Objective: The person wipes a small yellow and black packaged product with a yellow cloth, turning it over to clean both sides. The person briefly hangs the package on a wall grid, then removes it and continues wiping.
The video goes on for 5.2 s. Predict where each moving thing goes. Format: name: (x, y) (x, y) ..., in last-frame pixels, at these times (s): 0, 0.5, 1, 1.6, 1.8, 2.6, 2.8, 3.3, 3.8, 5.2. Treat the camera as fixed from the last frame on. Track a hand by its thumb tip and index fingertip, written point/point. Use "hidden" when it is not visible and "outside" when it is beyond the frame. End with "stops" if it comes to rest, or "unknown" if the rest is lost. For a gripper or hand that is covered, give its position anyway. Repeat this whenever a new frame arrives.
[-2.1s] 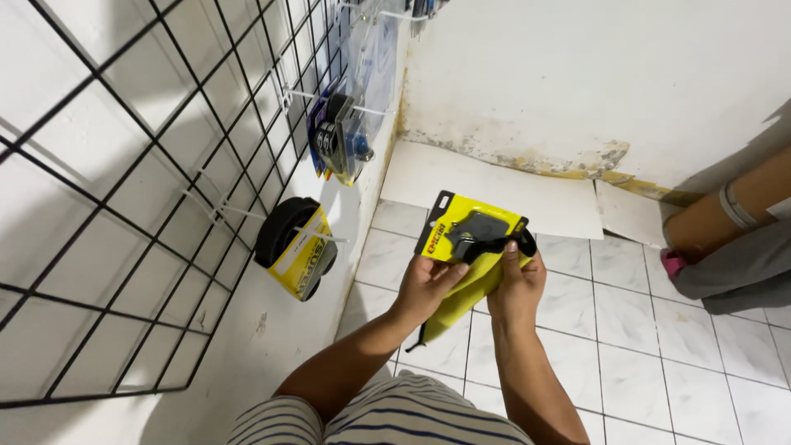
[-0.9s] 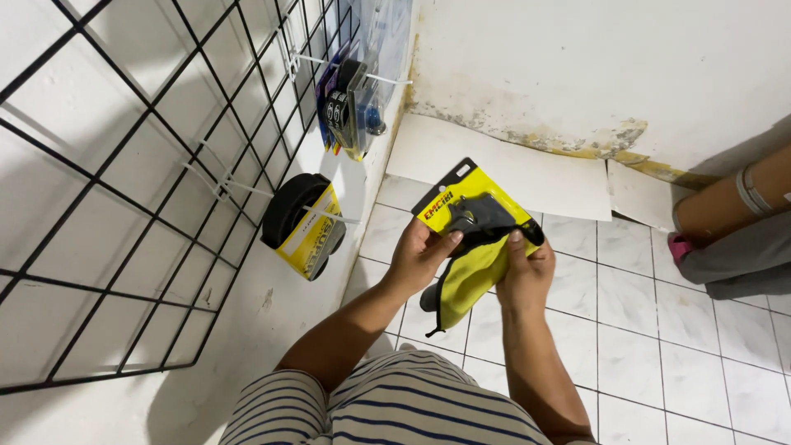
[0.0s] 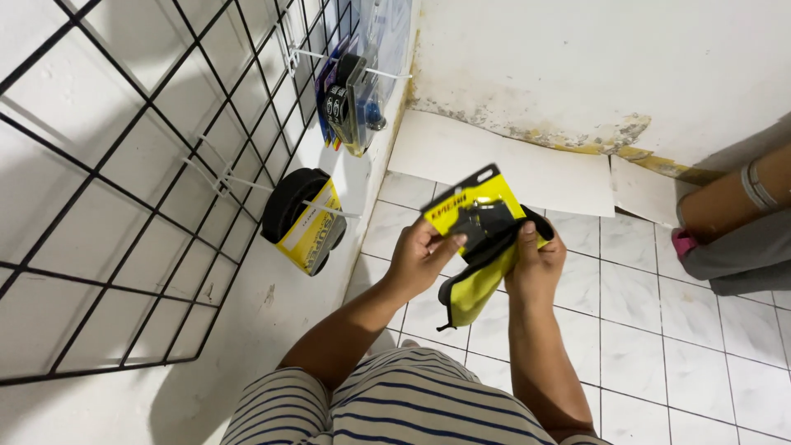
yellow and black brake pad package: (476, 215) (476, 199) (491, 208) (509, 160) (502, 154) (505, 158) (508, 163) (502, 165) (509, 171) (496, 187)
yellow cloth with black trim: (481, 279) (466, 274) (488, 265) (487, 246) (490, 243) (506, 187) (488, 217) (501, 202) (481, 235) (496, 236)
left hand: (460, 237)/(460, 215) (456, 224)/(433, 171) (461, 226)/(452, 175) (483, 204)/(471, 137) (475, 194)/(459, 132) (476, 206)/(464, 147) (476, 209)/(464, 151) (467, 212)/(460, 153) (470, 221)/(468, 165) (475, 230)/(473, 176)
right hand: (528, 221)/(523, 226) (509, 229)/(501, 231) (521, 212)/(517, 218) (530, 200)/(527, 203) (551, 204)/(540, 203) (483, 214)/(487, 183) (490, 207)/(500, 177) (479, 221)/(466, 193) (489, 208)/(477, 176) (503, 201)/(511, 158)

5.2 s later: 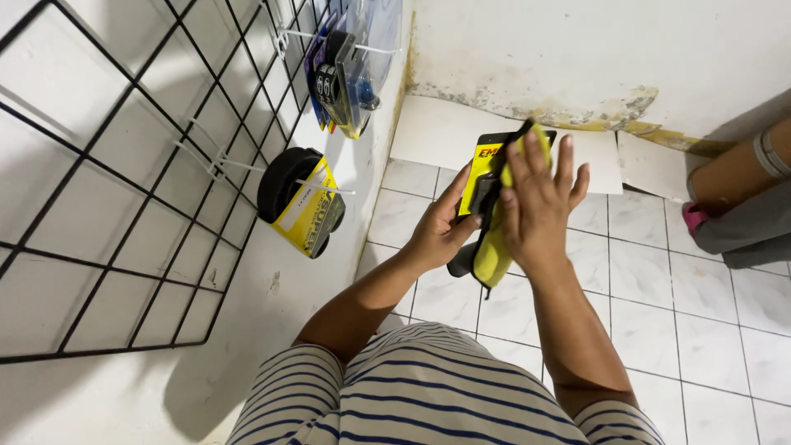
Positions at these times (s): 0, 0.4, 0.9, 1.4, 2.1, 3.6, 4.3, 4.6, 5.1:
yellow and black brake pad package: (494, 173) (498, 179) (499, 199) (500, 202) (502, 202) (500, 191) (506, 163) (508, 169) (519, 147)
yellow cloth with black trim: (497, 222) (502, 230) (530, 244) (527, 243) (530, 242) (521, 238) (499, 249) (507, 228) (492, 227)
left hand: (476, 218)/(471, 163) (480, 222)/(468, 166) (481, 237)/(472, 177) (482, 239)/(474, 181) (485, 240)/(477, 181) (483, 229)/(473, 171) (478, 205)/(462, 149) (483, 209)/(470, 150) (490, 196)/(475, 135)
right hand: (502, 187)/(508, 142) (530, 183)/(546, 137) (556, 174)/(546, 139) (554, 175)/(544, 144) (554, 179)/(547, 159) (555, 177)/(542, 171) (547, 183)/(534, 180) (560, 167)/(552, 167) (513, 197)/(543, 158)

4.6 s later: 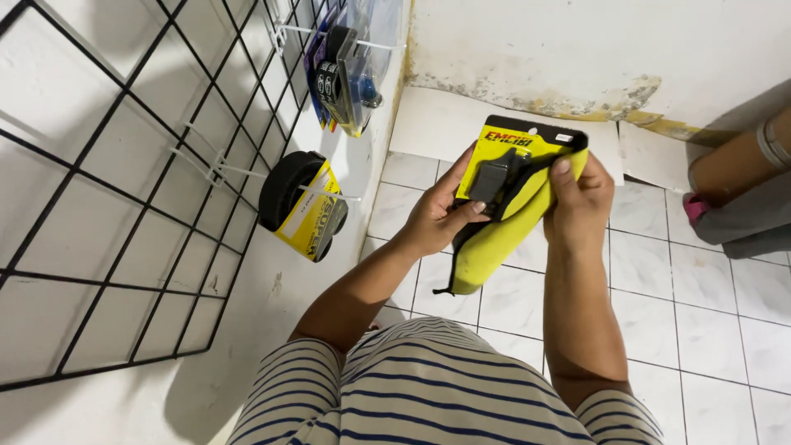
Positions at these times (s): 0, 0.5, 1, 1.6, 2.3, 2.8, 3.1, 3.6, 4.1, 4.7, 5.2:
yellow and black brake pad package: (509, 163) (521, 141) (523, 142) (498, 131) (483, 126) (490, 132) (485, 133) (477, 136) (499, 141) (497, 124) (547, 113)
yellow cloth with black trim: (507, 222) (492, 222) (486, 183) (493, 186) (486, 217) (486, 219) (489, 218) (504, 261) (517, 242) (468, 244) (511, 228)
left hand: (483, 204)/(471, 143) (491, 190)/(476, 128) (456, 167)/(480, 130) (420, 153)/(454, 116) (456, 165)/(439, 118) (459, 166)/(443, 122) (454, 165)/(437, 120) (448, 169)/(431, 123) (462, 172)/(455, 128) (465, 155)/(452, 111) (507, 169)/(500, 111)
right hand: (561, 161)/(553, 161) (514, 191)/(545, 153) (480, 186)/(484, 147) (466, 199)/(452, 171) (496, 206)/(476, 187) (502, 202)/(477, 185) (508, 207)/(484, 187) (509, 202)/(509, 163) (491, 161)/(481, 125) (522, 165)/(519, 136) (565, 151)/(555, 145)

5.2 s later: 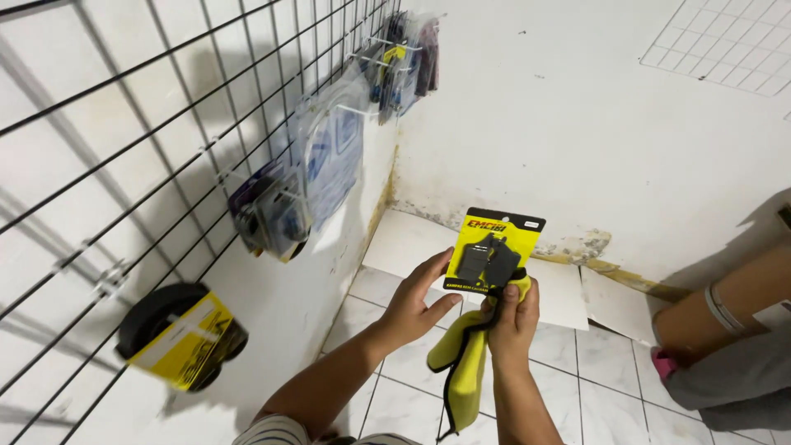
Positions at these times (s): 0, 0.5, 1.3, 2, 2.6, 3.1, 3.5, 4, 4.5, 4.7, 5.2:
yellow and black brake pad package: (492, 252) (458, 209) (408, 110) (443, 45) (447, 16) outside outside outside outside outside outside
yellow cloth with black trim: (467, 356) (442, 304) (412, 203) (423, 154) (435, 133) (433, 116) (418, 103) (388, 93) (377, 96) (376, 92) (353, 83)
left hand: (457, 299)/(448, 249) (433, 247)/(423, 206) (380, 168)/(362, 122) (412, 127)/(395, 61) (403, 103)/(398, 35) (400, 72)/outside (384, 21)/outside outside outside outside outside
right hand: (513, 285)/(505, 279) (478, 236)/(469, 239) (419, 137)/(408, 143) (428, 80)/(419, 78) (427, 50)/(414, 46) (429, 9)/(412, 7) outside outside outside outside outside

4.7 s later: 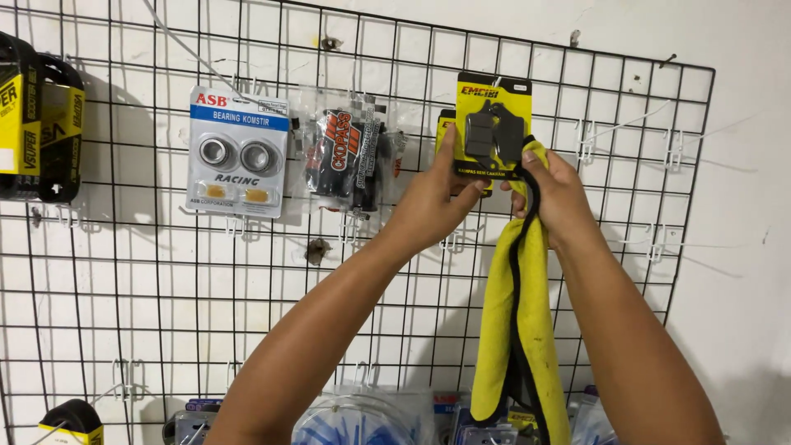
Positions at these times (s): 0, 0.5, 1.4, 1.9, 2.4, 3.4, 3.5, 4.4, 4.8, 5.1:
yellow and black brake pad package: (492, 125) (492, 119) (507, 58) (514, 83) hidden hidden hidden hidden hidden hidden
yellow cloth with black trim: (519, 303) (501, 293) (504, 270) (640, 299) outside outside outside outside outside hidden
yellow and black brake pad package: (522, 428) (522, 428) (522, 428) (522, 428) (522, 428) outside outside outside outside outside
left hand: (479, 188)/(449, 127) (459, 170)/(450, 114) (461, 121)/(453, 55) (456, 210)/(439, 132) outside outside outside outside outside outside
right hand: (528, 151)/(521, 159) (525, 145)/(516, 149) (547, 90)/(532, 93) outside outside outside outside outside outside unknown

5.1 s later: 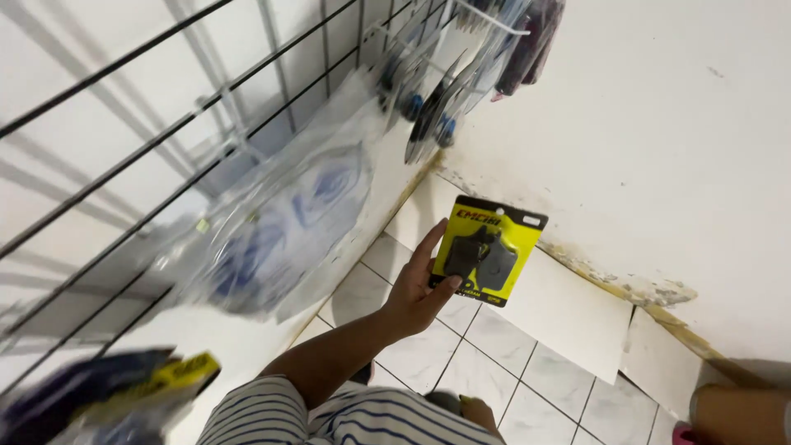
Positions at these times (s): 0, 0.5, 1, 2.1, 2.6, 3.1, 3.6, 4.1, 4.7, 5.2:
yellow cloth with black trim: (447, 402) (461, 336) (417, 422) outside outside outside outside outside outside outside
yellow and black brake pad package: (486, 251) (465, 305) (423, 394) (419, 424) (367, 437) (404, 442) outside outside outside (409, 431)
left hand: (454, 283)/(444, 224) (433, 323)/(425, 256) (398, 410)/(386, 324) (394, 434)/(403, 338) (365, 329)/(441, 341) (391, 340)/(464, 384) (420, 362)/(477, 395) (386, 358)/(469, 412) (377, 351)/(460, 388) (403, 345)/(468, 371)
right hand: (458, 400)/(462, 408) (492, 324)/(489, 317) (470, 401)/(465, 392) outside outside outside/(383, 434) outside outside outside (425, 437)/(412, 419)

